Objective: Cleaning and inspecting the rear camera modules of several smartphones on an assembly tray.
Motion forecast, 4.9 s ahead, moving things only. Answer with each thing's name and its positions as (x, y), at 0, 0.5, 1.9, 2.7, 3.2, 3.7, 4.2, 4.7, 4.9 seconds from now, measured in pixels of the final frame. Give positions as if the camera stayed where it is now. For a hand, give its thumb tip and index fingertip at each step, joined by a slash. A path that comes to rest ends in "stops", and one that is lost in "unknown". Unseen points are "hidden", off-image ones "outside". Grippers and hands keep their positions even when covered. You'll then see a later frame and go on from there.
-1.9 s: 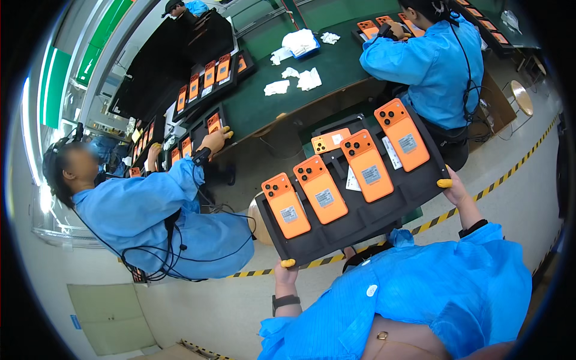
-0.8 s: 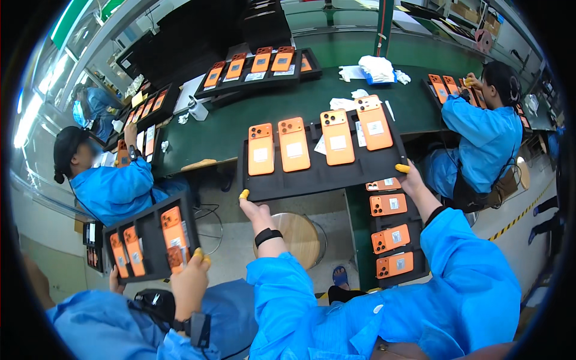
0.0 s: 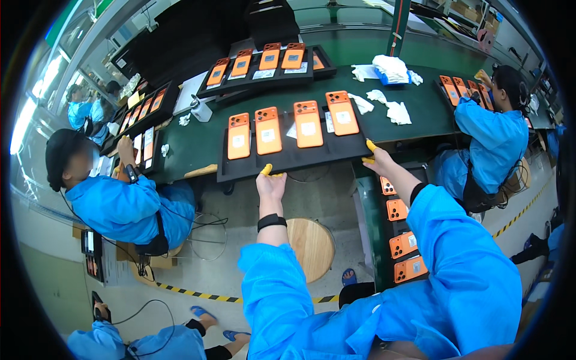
left hand: (265, 166)/(271, 159) (289, 257)/(282, 254) unknown
right hand: (369, 144)/(365, 145) (386, 229)/(374, 229) (498, 324)/(497, 323) (535, 259)/(534, 259) (544, 232)/(543, 235) (547, 190)/(547, 191) (544, 133)/(544, 131) (538, 119)/(538, 115) (538, 120)/(537, 117)

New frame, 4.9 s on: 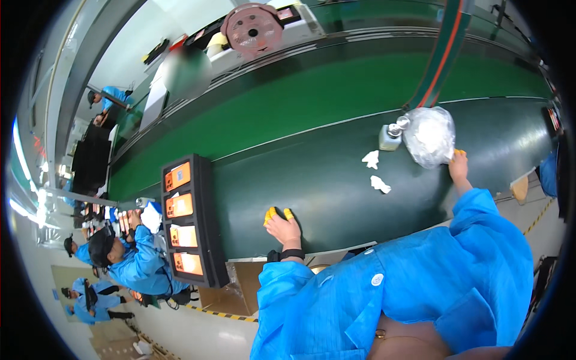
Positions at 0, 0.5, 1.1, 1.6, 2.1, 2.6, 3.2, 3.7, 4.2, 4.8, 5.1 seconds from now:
left hand: (286, 212)/(271, 210) (278, 204)/(269, 204) (293, 259)/(293, 254) (288, 223)/(287, 222) (287, 236)/(287, 233) (273, 264)/(277, 257) (272, 265)/(273, 253) (229, 274)/(231, 268) (199, 299)/(200, 292) (201, 282)/(195, 280) (192, 278)/(193, 270)
right hand: (452, 159)/(453, 150) (453, 171)/(458, 168) (473, 183)/(479, 179) (486, 185)/(491, 182) (493, 182)/(496, 181) (478, 178)/(481, 174) (271, 269)/(249, 265) (267, 244)/(248, 232) (294, 145)/(288, 131) (269, 195)/(261, 187) (276, 204)/(268, 195)

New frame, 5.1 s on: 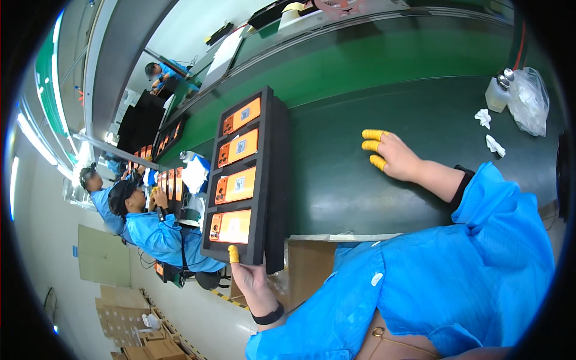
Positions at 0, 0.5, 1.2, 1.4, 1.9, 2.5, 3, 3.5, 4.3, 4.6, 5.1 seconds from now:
black foam phone tray: (236, 169) (247, 168) (354, 162) (358, 169) (362, 174) (367, 168) (366, 169) (373, 159) (378, 177) stops
orange smartphone: (242, 117) (266, 104) (413, 111) (417, 114) (422, 123) (427, 120) (426, 119) (438, 119) (452, 164) stops
orange smartphone: (238, 148) (252, 143) (373, 140) (377, 146) (379, 153) (385, 149) (384, 149) (395, 142) (403, 166) stops
orange smartphone: (235, 186) (237, 191) (331, 176) (338, 183) (340, 187) (344, 182) (342, 184) (350, 173) stops
orange smartphone: (230, 227) (223, 241) (289, 203) (296, 211) (301, 210) (305, 206) (301, 209) (306, 193) (305, 172) stops
crumpled white wipe: (483, 118) (483, 118) (483, 118) (481, 123) (490, 142) (505, 127) stops
crumpled white wipe: (495, 146) (495, 146) (495, 146) (495, 146) (491, 149) (508, 133) stops
left hand: (231, 249)/(234, 238) (231, 274)/(232, 258) (274, 234)/(278, 222) (279, 234)/(283, 223) (285, 230)/(291, 219) (288, 230)/(295, 220) (285, 239)/(290, 226) (286, 219)/(285, 204) (385, 226)/(387, 194) (501, 187)/(498, 166) (465, 154)/(502, 171)
right hand: (374, 159)/(365, 146) (435, 151)/(429, 133) (488, 124)/(483, 112) (486, 126)/(484, 120) (497, 153)/(495, 148) (487, 98)/(510, 80) (498, 96)/(505, 69) (507, 113)/(507, 82) (484, 152)/(482, 138) (448, 73)/(442, 60) (478, 63)/(473, 49)

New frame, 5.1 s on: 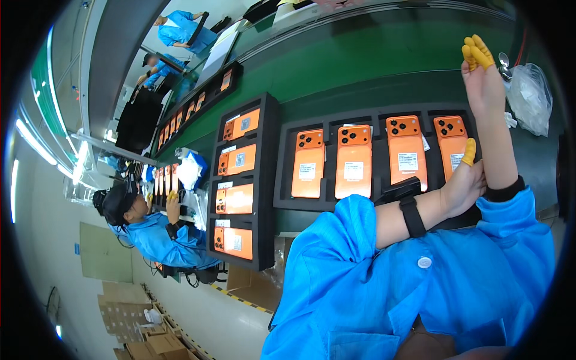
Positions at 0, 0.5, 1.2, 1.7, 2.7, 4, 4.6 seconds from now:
orange smartphone: (453, 146) (453, 146) (452, 161) (458, 155) (448, 133) stops
orange smartphone: (407, 152) (407, 152) (402, 154) (399, 135) stops
orange smartphone: (354, 161) (354, 161) (354, 161) (354, 161) (351, 158) (351, 138) (351, 138)
orange smartphone: (308, 164) (308, 164) (308, 164) (308, 164) (308, 164) (296, 158) (297, 141)
left hand: (468, 138)/(504, 156) (408, 160)/(405, 138) (416, 173)/(388, 151) (410, 150)/(375, 109) (360, 170)/(334, 163) (305, 166)/(276, 164) (298, 163)/(272, 159)
right hand: (476, 51)/(471, 38) (497, 99)/(493, 87) (444, 125)/(447, 119) (448, 121)/(451, 113) (446, 100)/(448, 90) (445, 103)/(448, 92) (445, 105)/(449, 94)

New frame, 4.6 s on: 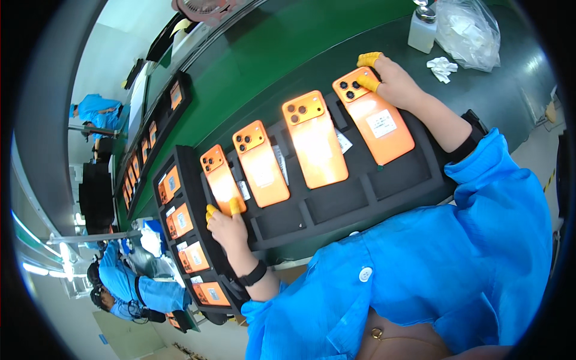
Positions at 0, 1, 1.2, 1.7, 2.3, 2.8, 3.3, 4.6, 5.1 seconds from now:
orange smartphone: (373, 115) (380, 125) (381, 124) (373, 112) (371, 113) (372, 115) (373, 119) (374, 122) (352, 122)
orange smartphone: (315, 139) (317, 145) (318, 145) (313, 147) (313, 147) (313, 147) (313, 147) (313, 147) (307, 150)
orange smartphone: (222, 181) (222, 193) stops
clear protective film: hidden hidden hidden hidden (372, 119) (409, 112) (490, 83) (487, 137) (487, 137)
left hand: (232, 203)/(209, 208) (348, 195)/(304, 151) (347, 195)/(303, 155) (346, 190)/(304, 143) (377, 208)/(364, 177) (395, 209)/(379, 170) (391, 212)/(375, 172) (327, 197)/(295, 171) (322, 197)/(290, 174)
right hand: (360, 80)/(362, 64) (368, 80)/(369, 69) (368, 79)/(368, 65) (386, 171)/(376, 160) (378, 169)/(375, 164) (397, 76)/(388, 76) (519, 99)/(519, 93) (368, 87)/(372, 71) (322, 145)/(308, 133)

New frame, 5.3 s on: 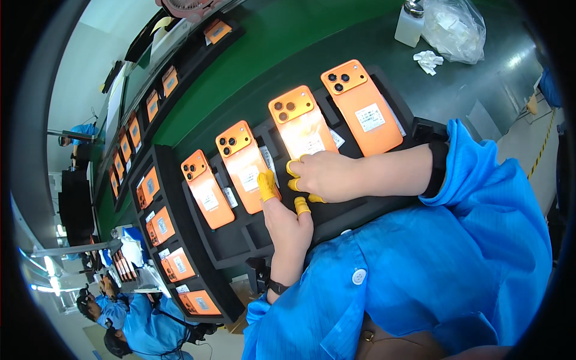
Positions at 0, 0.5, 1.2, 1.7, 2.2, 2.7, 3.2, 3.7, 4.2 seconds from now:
orange smartphone: (304, 130) (305, 131) (302, 137) (297, 137) (291, 140) stops
clear protective film: hidden (305, 136) (323, 45) (475, 115) (466, 116) (455, 118) stops
clear protective film: hidden hidden hidden hidden hidden hidden (244, 163) (241, 132) (456, 83)
left hand: (299, 201)/(269, 178) (315, 203)/(288, 181) (341, 205)/(323, 182) (337, 204)/(319, 177) (268, 201)/(247, 187) (231, 219)/(217, 210) (242, 221)/(229, 210) (273, 210)/(256, 202) (270, 204)/(241, 195)
right hand: (312, 190)/(303, 183) (308, 182)/(306, 178) (393, 14)/(376, 14) (479, 148)/(478, 141) (438, 126)/(432, 88) (268, 188)/(255, 177) (252, 208)/(250, 205) (263, 100)/(249, 103) (459, 108)/(460, 101)

